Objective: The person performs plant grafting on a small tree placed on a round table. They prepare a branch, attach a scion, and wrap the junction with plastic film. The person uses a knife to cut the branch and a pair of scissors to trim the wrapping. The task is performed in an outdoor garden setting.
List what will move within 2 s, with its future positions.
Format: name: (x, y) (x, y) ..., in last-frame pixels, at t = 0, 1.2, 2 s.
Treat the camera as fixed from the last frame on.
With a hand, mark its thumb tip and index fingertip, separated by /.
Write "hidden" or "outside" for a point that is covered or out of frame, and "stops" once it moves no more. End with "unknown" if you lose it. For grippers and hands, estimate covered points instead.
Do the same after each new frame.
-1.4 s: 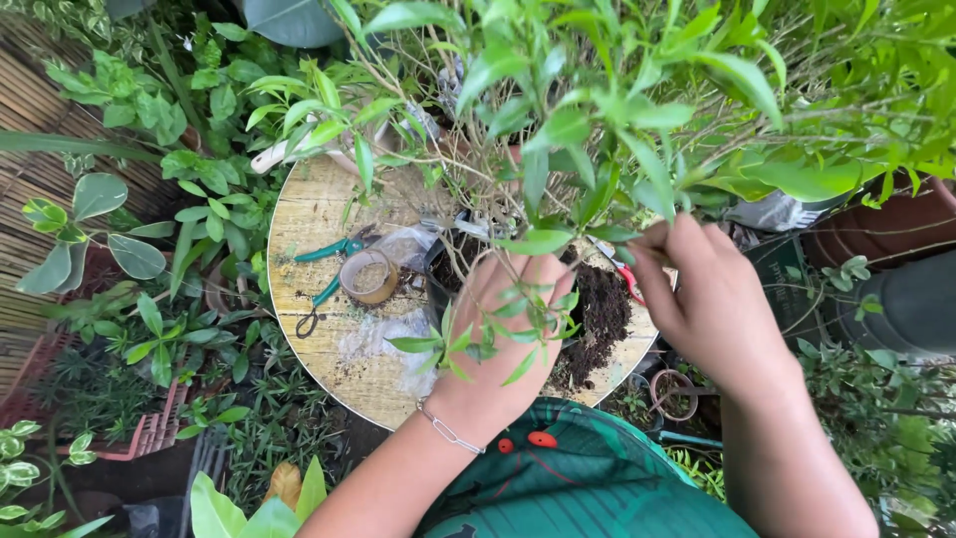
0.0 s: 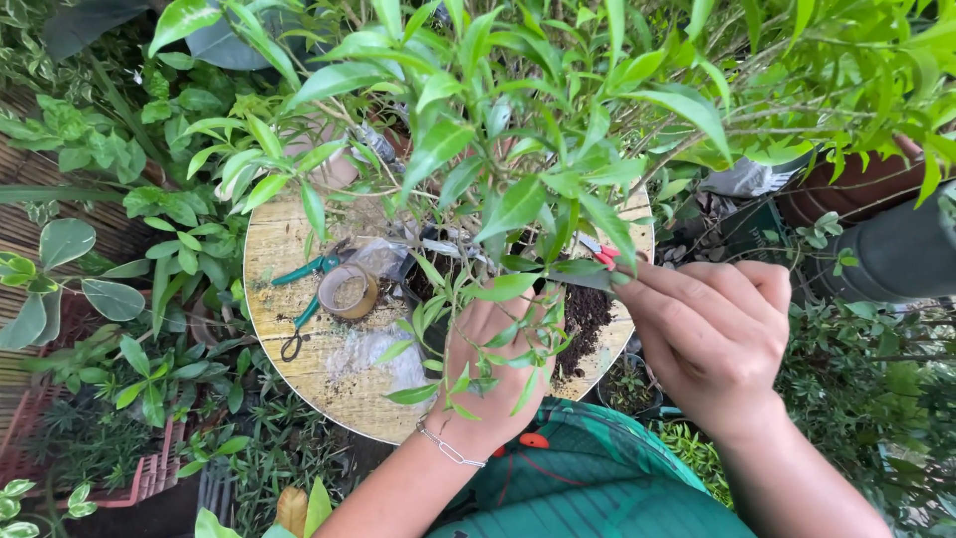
thin clear plastic film strip: (575, 275) (572, 272) (612, 260)
left hand: (543, 342)/(554, 306) (532, 342)/(551, 300) (571, 316)/(577, 283)
right hand: (632, 293)/(625, 282) (623, 281)/(625, 277) (630, 259)/(624, 255)

